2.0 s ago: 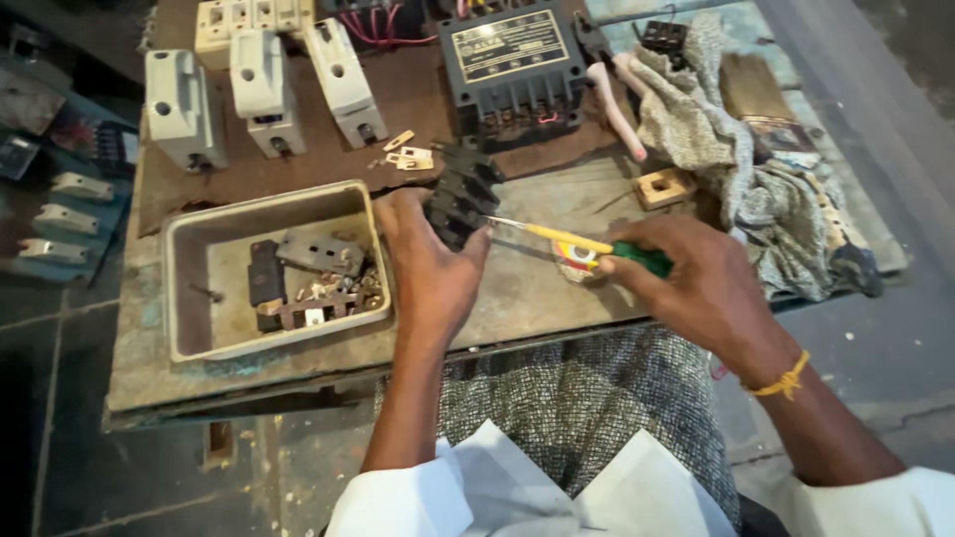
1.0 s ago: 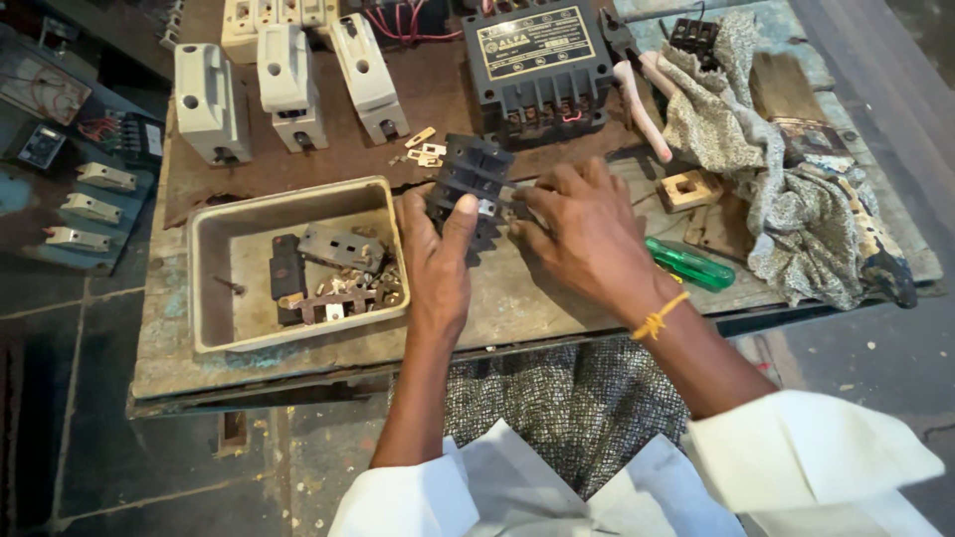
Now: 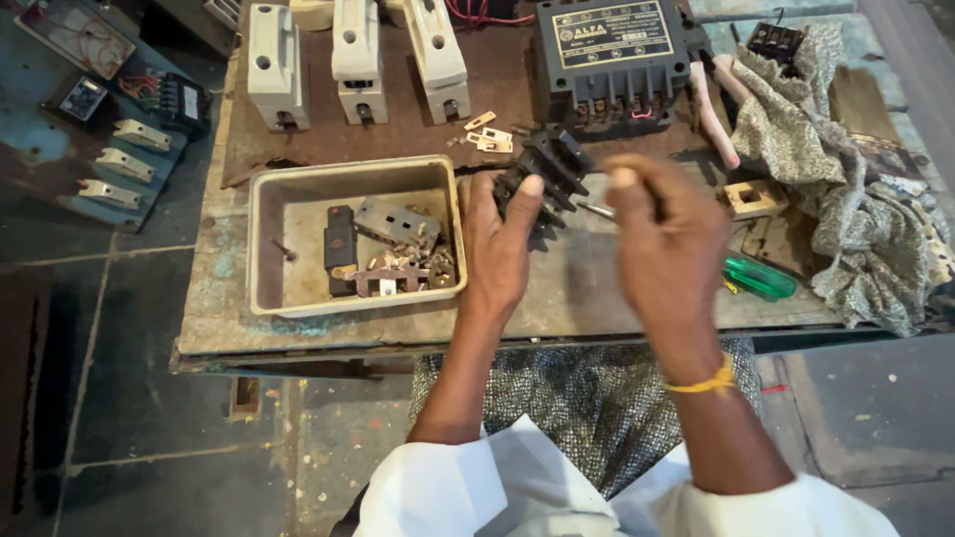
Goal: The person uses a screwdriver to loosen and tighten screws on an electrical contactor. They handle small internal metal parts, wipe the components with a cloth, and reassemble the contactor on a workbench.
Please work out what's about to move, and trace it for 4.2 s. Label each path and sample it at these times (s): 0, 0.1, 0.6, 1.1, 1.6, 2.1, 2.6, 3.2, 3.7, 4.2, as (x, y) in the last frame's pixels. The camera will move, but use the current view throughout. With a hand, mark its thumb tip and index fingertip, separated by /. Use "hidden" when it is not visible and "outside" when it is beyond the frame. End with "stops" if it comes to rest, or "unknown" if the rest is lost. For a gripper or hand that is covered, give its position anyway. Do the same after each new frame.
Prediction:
black ribbed contactor housing: (549, 175) (549, 177) (556, 177) (560, 176) (561, 180) (549, 189) (564, 203) (582, 220) (571, 221) (568, 216)
small metal contact plate: (549, 199) (551, 199) (560, 203) (564, 204) (569, 207) (600, 189) (525, 193) (432, 199) stops
grey speckled cloth: (828, 179) (828, 179) (828, 179) (828, 179) (828, 179) (828, 179) (828, 179) (776, 123) (825, 107) (680, 91)
left hand: (533, 186)/(522, 188) (532, 174)/(521, 179) (546, 188)/(526, 183) (545, 189)/(535, 190) (551, 199)/(533, 183) (522, 192)/(525, 201) (531, 196)/(540, 183) (563, 201)/(542, 200) (541, 201)/(522, 194) (714, 248)/(667, 136)
right hand: (610, 172)/(603, 156) (644, 190)/(628, 184) (585, 217)/(572, 215) (582, 214)/(582, 216) (587, 215)/(588, 215) (626, 199)/(624, 201) (489, 198)/(494, 177) (789, 151)/(807, 139) (904, 30)/(892, 40) (691, 122)/(680, 129)

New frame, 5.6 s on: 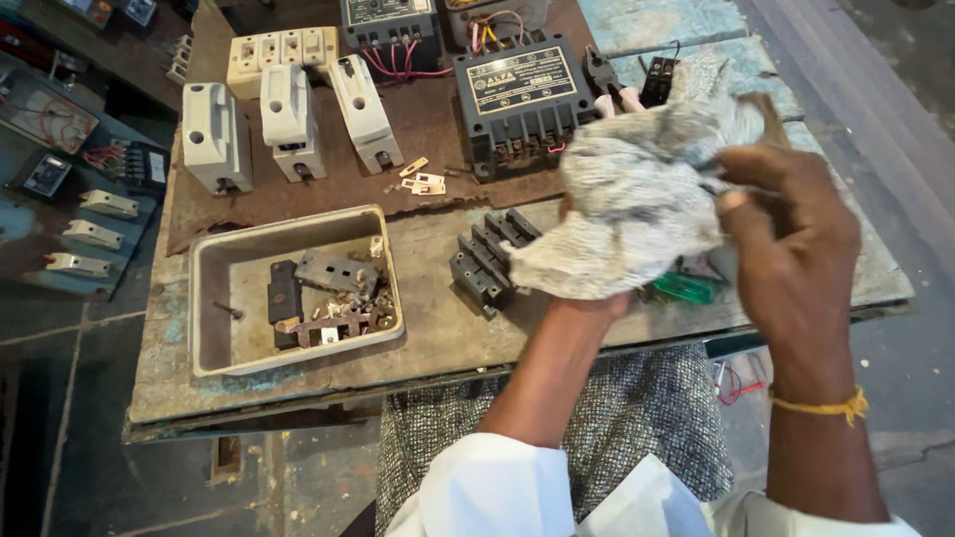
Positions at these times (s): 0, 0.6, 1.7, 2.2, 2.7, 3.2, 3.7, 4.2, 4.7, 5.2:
grey speckled cloth: (639, 194) (540, 205) (495, 365) (500, 364) (499, 291) (482, 310) (498, 309) (512, 309) (506, 331) (502, 335)
left hand: (602, 176)/(628, 156) (469, 179)/(492, 145) (448, 376)/(466, 290) (462, 353)/(474, 288) (473, 217)/(492, 207) (472, 250)/(498, 215) (517, 240)/(503, 198) (503, 252)/(508, 230) (497, 263)/(503, 249) (495, 284)/(501, 262)
right hand: (723, 216)/(726, 170) (650, 241)/(751, 93) (537, 356)/(532, 288) (542, 368)/(527, 316) (569, 273)/(576, 257) (580, 276)/(570, 249) (581, 284)/(568, 246) (579, 289)/(574, 239) (578, 276)/(561, 255) (580, 271)/(566, 249)

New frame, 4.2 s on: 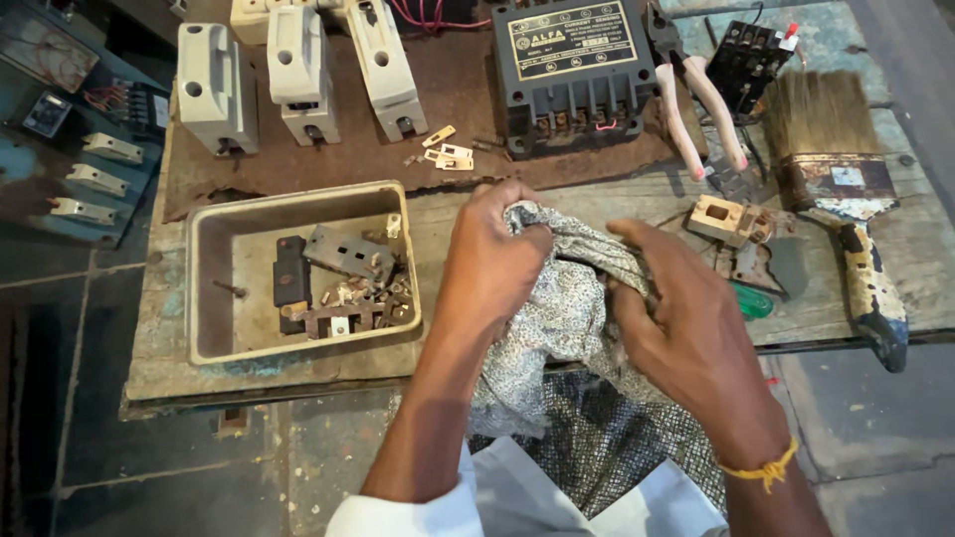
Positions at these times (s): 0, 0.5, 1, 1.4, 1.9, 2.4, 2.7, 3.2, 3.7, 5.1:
black ribbed contactor housing: (593, 298) (593, 298) (593, 298) (593, 298) (593, 298) (584, 308) (578, 316) (570, 338) (559, 350) (554, 341)
grey speckled cloth: (549, 306) (539, 326) (536, 330) (544, 352) (550, 368) (536, 407) (531, 423) (520, 436) (498, 445) (542, 321)
left hand: (538, 235)/(545, 210) (529, 245)/(537, 230) (526, 268)/(534, 245) (514, 293)/(530, 266) (539, 267)/(539, 234) (540, 351)/(547, 245) (581, 369)/(545, 247) (567, 389)/(547, 264) (523, 391)/(547, 268) (512, 379)/(506, 312)
right hand: (624, 285)/(624, 228) (620, 265)/(602, 241) (622, 260)/(609, 234) (630, 260)/(608, 236) (639, 264)/(617, 243) (639, 267)/(629, 254) (636, 272)/(620, 256) (643, 290)/(623, 270) (545, 389)/(576, 261) (545, 359)/(569, 282)

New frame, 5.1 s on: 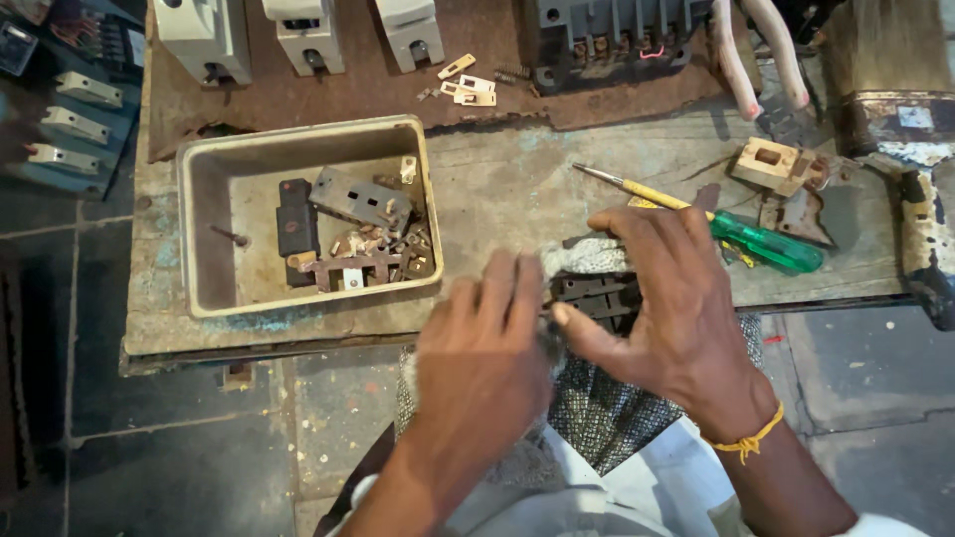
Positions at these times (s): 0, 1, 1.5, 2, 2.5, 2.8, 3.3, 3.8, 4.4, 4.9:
black ribbed contactor housing: (600, 294) (613, 305) (624, 304) (589, 230) (601, 248) stops
grey speckled cloth: (564, 268) (599, 261) (615, 273) (566, 327) (552, 318) (547, 333) (559, 340) (548, 345) stops
left hand: (528, 332)/(522, 259) (618, 363)/(585, 238) (626, 360)/(578, 243) (548, 294)/(556, 168) (533, 285)/(539, 229) (502, 264)/(526, 223) (518, 282)/(543, 214) (530, 248)/(551, 218) (563, 264)/(565, 210) (546, 262)/(561, 229)
right hand: (567, 311)/(599, 224) (660, 236)/(670, 232) (813, 170)/(835, 172) (601, 401)/(606, 417) (649, 284)/(648, 271) (627, 233)/(639, 210) (656, 222)/(670, 205) (657, 208)/(640, 186) (682, 229)/(666, 199) (687, 208)/(665, 212)

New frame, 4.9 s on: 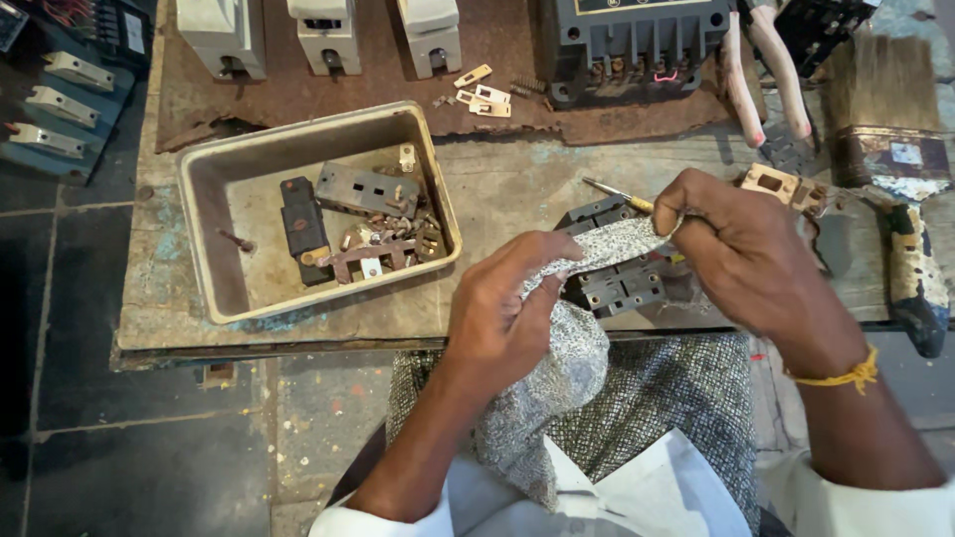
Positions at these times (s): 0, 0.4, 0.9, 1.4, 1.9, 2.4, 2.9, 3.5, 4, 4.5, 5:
black ribbed contactor housing: (613, 263) (613, 263) (613, 263) (613, 263) (613, 263) (613, 263) (613, 263) (613, 263) (613, 263) (651, 291) (634, 270)
grey speckled cloth: (558, 358) (555, 368) (566, 370) (543, 386) (534, 398) (538, 400) (535, 386) (535, 389) (517, 404) (469, 345) (471, 339)
left hand: (556, 276)/(573, 245) (588, 285)/(562, 256) (561, 260)/(548, 247) (558, 287)/(548, 251) (533, 300)/(544, 258) (532, 302)/(551, 270) (535, 309)/(550, 259) (521, 306)/(539, 273) (504, 318)/(510, 294) (686, 337)/(639, 232) (673, 334)/(623, 231)
right hand: (688, 231)/(668, 233) (674, 246)/(661, 230) (678, 229)/(660, 224) (687, 224)/(667, 213) (660, 225)/(663, 223) (661, 230)/(664, 234) (656, 259)/(654, 225) (648, 262)/(651, 244) (650, 252)/(644, 245) (647, 251)/(637, 242) (679, 256)/(682, 245)

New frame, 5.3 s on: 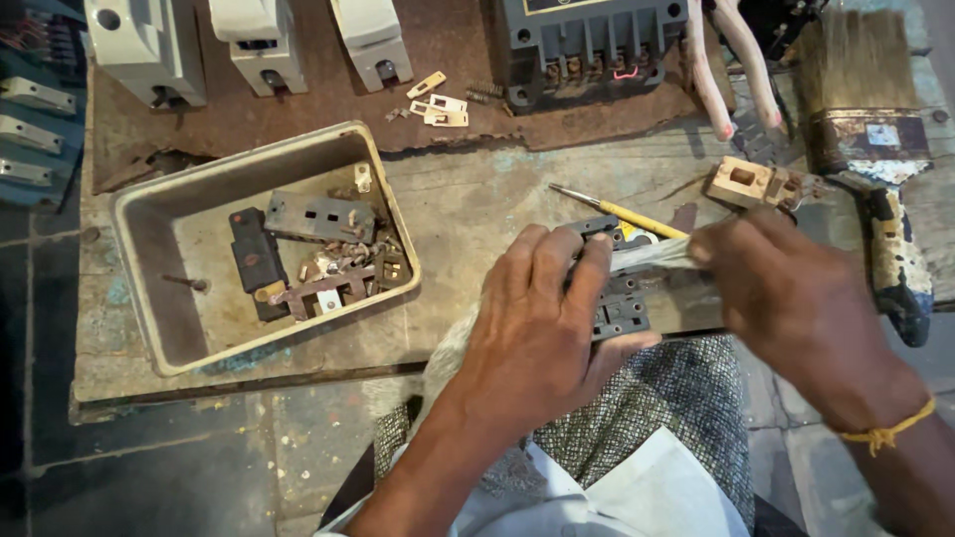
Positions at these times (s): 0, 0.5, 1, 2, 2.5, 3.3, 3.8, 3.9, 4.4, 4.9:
grey speckled cloth: (642, 260) (660, 255) (619, 257) (610, 283) (559, 372) (556, 384) (561, 387) (561, 387) (566, 381) (555, 381)
left hand: (654, 346)/(597, 240) (655, 343)/(603, 238) (614, 345)/(602, 235) (555, 325)/(569, 286) (554, 314)/(558, 279) (553, 314)/(554, 313) (559, 300)/(554, 279) (558, 295)/(555, 280) (555, 313)/(574, 285) (551, 300)/(566, 288)
right hand: (716, 261)/(708, 245) (765, 263)/(765, 245) (661, 278)/(670, 231) (681, 279)/(665, 247) (687, 271)/(663, 239) (670, 276)/(676, 257) (681, 295)/(686, 269) (679, 298)/(685, 271) (663, 295)/(650, 266) (659, 300)/(652, 275)

